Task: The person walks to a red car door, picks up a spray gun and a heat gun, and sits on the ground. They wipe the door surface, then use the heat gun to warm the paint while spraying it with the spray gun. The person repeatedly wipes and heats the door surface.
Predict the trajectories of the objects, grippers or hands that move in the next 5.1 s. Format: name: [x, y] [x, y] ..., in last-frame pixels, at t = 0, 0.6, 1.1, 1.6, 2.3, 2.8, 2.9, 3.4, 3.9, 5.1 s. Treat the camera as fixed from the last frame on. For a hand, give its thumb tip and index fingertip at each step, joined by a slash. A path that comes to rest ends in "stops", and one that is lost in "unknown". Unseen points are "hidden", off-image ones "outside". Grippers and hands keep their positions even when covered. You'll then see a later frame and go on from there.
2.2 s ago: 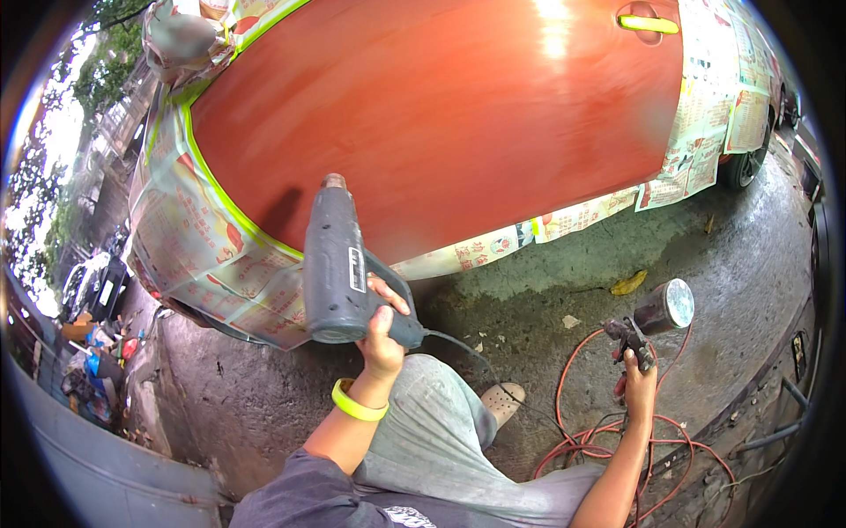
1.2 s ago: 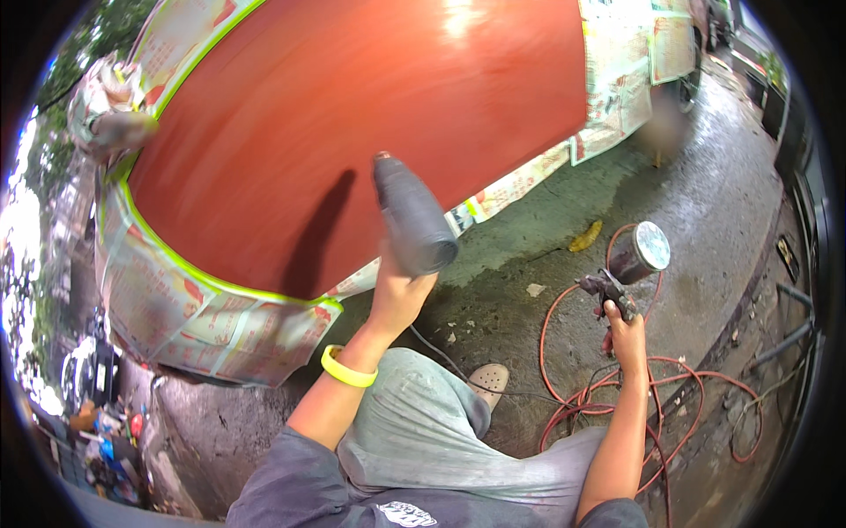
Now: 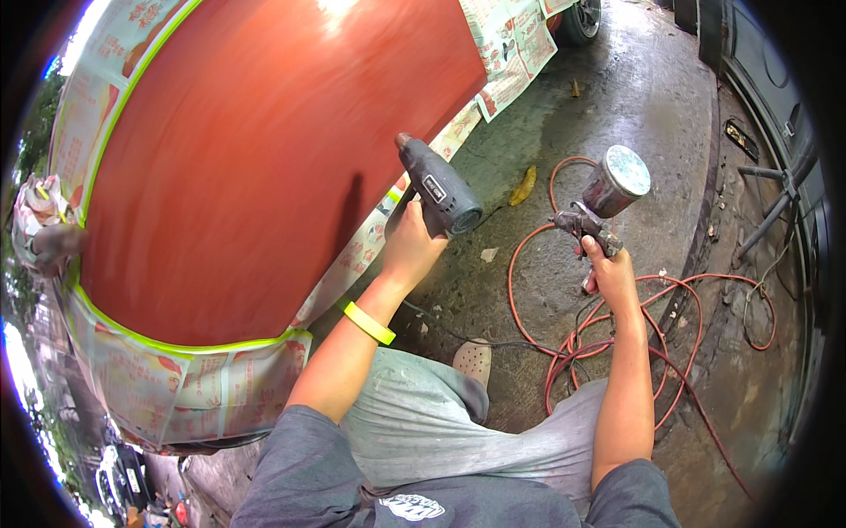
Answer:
dark gray heat gun: [439, 187] [426, 226] [369, 256] [251, 336] [138, 233] [217, 287] [249, 299] [284, 317] [281, 342] [273, 331]
paint spray gun with metal cup: [599, 209] [585, 210] [515, 217] [462, 257] [510, 224] [510, 229] [507, 233] [496, 241] [488, 242] [486, 242]
left hand: [443, 232]/[421, 207] [432, 262]/[409, 241] [401, 305]/[371, 279] [305, 352]/[296, 351] [178, 247]/[179, 254] [267, 298]/[249, 296] [305, 318]/[261, 310] [344, 341]/[320, 339] [339, 354]/[336, 357] [337, 347]/[321, 340]
right hand: [586, 237]/[584, 249] [573, 239]/[571, 251] [498, 261]/[507, 267] [464, 300]/[462, 301] [506, 266]/[504, 264] [503, 270]/[501, 267] [499, 274]/[498, 270] [489, 286]/[488, 280] [483, 282]/[483, 292] [483, 285]/[483, 295]

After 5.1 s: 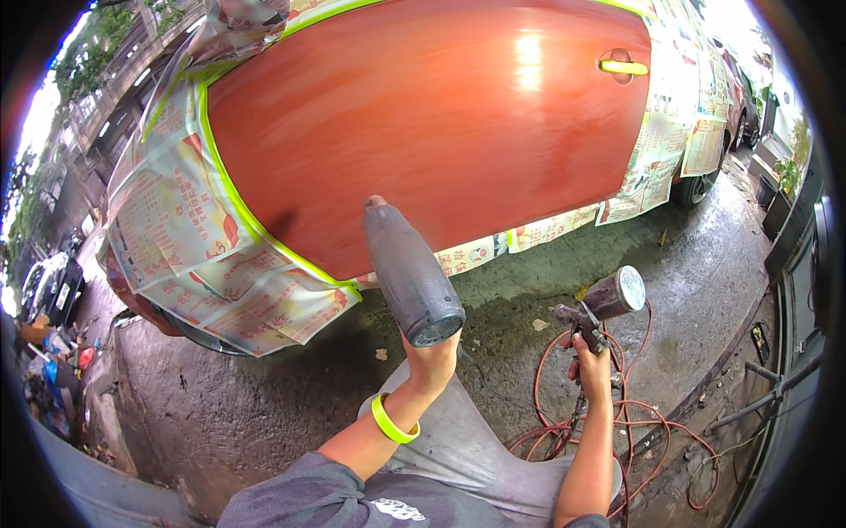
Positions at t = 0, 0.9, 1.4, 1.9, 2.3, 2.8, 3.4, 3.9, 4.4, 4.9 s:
dark gray heat gun: [411, 275] [470, 308] [424, 273] [409, 223] [389, 172] [443, 166] [472, 247] [407, 306] [416, 326] [396, 325]
paint spray gun with metal cup: [596, 309] [592, 311] [591, 312] [596, 309] [597, 308] [608, 305] [600, 311] [575, 313] [563, 316] [556, 316]
left hand: [461, 321]/[454, 308] [492, 350]/[469, 328] [456, 309]/[449, 313] [449, 276]/[447, 260] [441, 215]/[435, 213] [468, 231]/[446, 205] [483, 296]/[470, 265] [418, 349]/[408, 329] [418, 368]/[409, 345] [411, 365]/[395, 351]
right hand: [579, 336]/[570, 344] [576, 336]/[568, 345] [575, 338]/[567, 346] [578, 335]/[570, 344] [581, 333]/[571, 342] [592, 332]/[584, 334] [584, 335]/[576, 340] [562, 341]/[557, 335] [553, 344]/[547, 345] [545, 346]/[538, 351]

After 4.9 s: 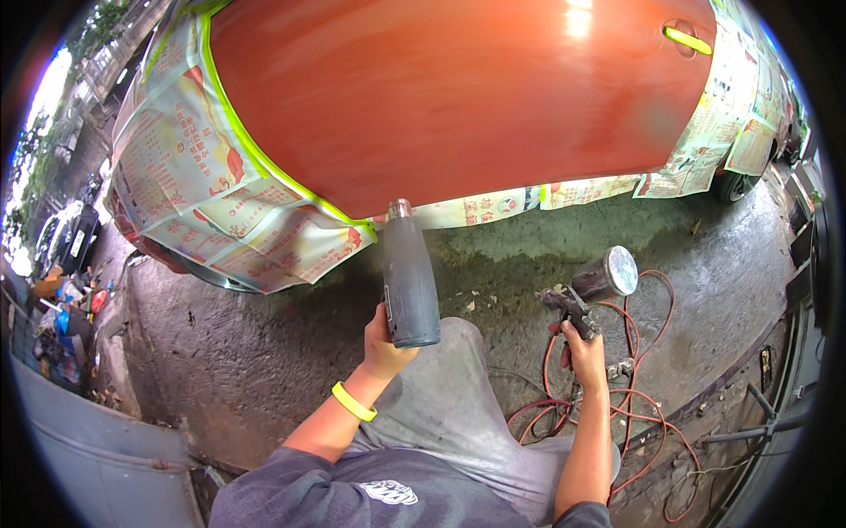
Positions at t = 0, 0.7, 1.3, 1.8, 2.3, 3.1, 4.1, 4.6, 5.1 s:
dark gray heat gun: [408, 277] [415, 278] [394, 263] [291, 151] [210, 112] [415, 260] [488, 329] [456, 332] [454, 332]
paint spray gun with metal cup: [584, 292] [577, 292] [574, 290] [593, 286] [617, 287] [599, 287] [591, 310] [585, 308] [581, 307]
left hand: [420, 323]/[404, 306] [425, 324]/[409, 304] [414, 308]/[398, 288] [330, 189]/[332, 182] [218, 142]/[236, 125] [452, 302]/[447, 278] [513, 351]/[492, 344] [473, 359]/[456, 352] [470, 362]/[453, 347]
right hand: [568, 323]/[559, 327] [553, 325]/[546, 329] [553, 325]/[545, 329] [574, 316]/[566, 314] [599, 313]/[591, 311] [572, 314]/[568, 320] [569, 316]/[557, 332] [561, 320]/[549, 332] [561, 316]/[545, 330]

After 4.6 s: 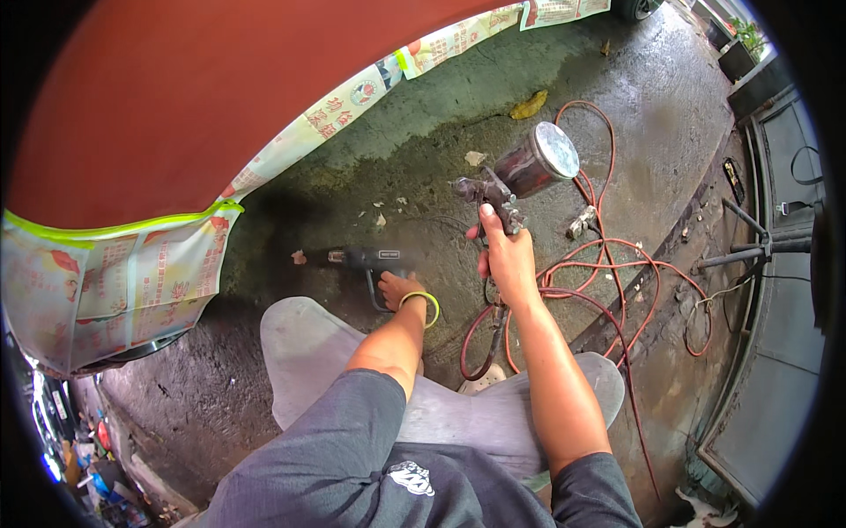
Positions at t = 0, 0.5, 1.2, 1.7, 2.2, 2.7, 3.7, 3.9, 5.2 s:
paint spray gun with metal cup: [512, 180] [506, 181] [504, 178] [511, 173] [520, 175] [512, 179] [514, 178] [512, 176] [489, 178]
left hand: [412, 277]/[389, 280] [411, 281]/[385, 275] [413, 284]/[388, 283] [432, 268]/[418, 261] [493, 266]/[506, 266] [508, 266]/[511, 267] [496, 267]/[505, 265] [494, 264]/[502, 263] [471, 221]/[478, 196]
right hand: [486, 209]/[477, 227] [483, 205]/[471, 227] [481, 202]/[470, 227] [484, 196]/[474, 222] [492, 194]/[494, 216] [496, 191]/[494, 206] [486, 198]/[492, 216] [483, 198]/[490, 211] [472, 217]/[482, 201]

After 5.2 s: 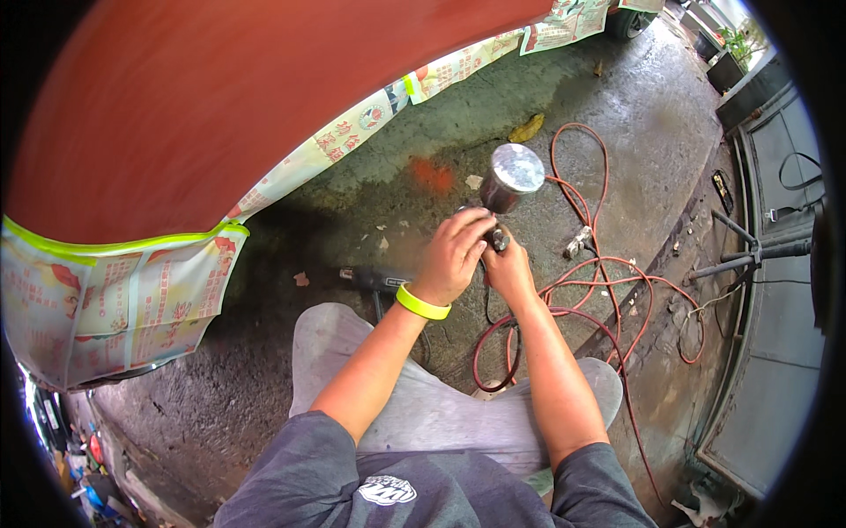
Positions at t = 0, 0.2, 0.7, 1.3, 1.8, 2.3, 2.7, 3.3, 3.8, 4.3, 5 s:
paint spray gun with metal cup: [497, 205] [477, 214] [474, 219] [505, 198] [524, 196] [517, 197] [514, 199] [520, 200] [514, 199] [498, 199] [570, 208]
left hand: [481, 247]/[489, 223] [473, 244]/[485, 228] [474, 251]/[477, 239] [479, 267]/[476, 254] [505, 283]/[513, 281] [503, 283]/[513, 282] [498, 293]/[503, 289] [433, 307]/[402, 301] [461, 262]/[450, 243] [487, 224]/[493, 215] [545, 295]/[550, 290]
right hand: [481, 242]/[489, 226] [470, 260]/[473, 241] [469, 268]/[472, 252] [484, 235]/[488, 231] [501, 217]/[496, 241] [491, 222]/[496, 229] [491, 222]/[493, 241] [495, 224]/[505, 224] [489, 227]/[500, 223] [484, 237]/[484, 230] [547, 227]/[542, 237]

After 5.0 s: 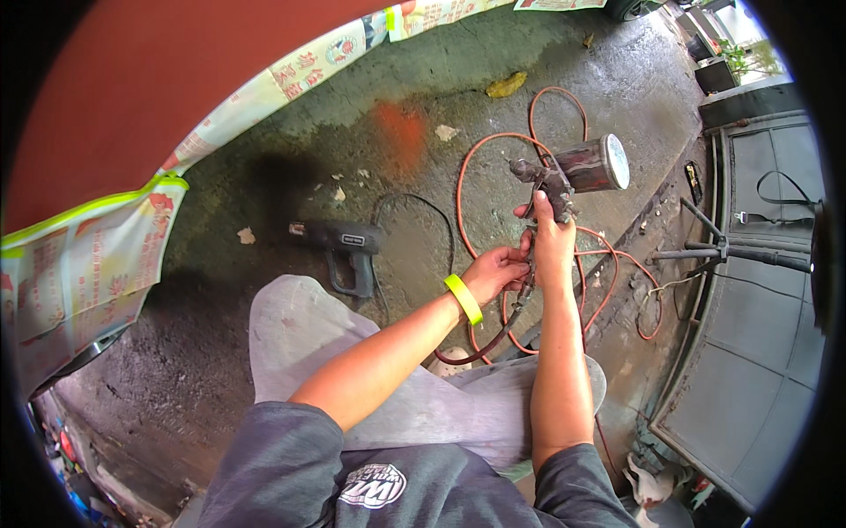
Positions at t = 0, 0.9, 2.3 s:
paint spray gun with metal cup: [566, 176] [529, 188] [527, 177]
left hand: [525, 265]/[529, 259] [532, 249]/[541, 229] [527, 237]/[540, 219]
right hand: [539, 193]/[530, 203] [498, 244]/[495, 227] [492, 233]/[492, 223]

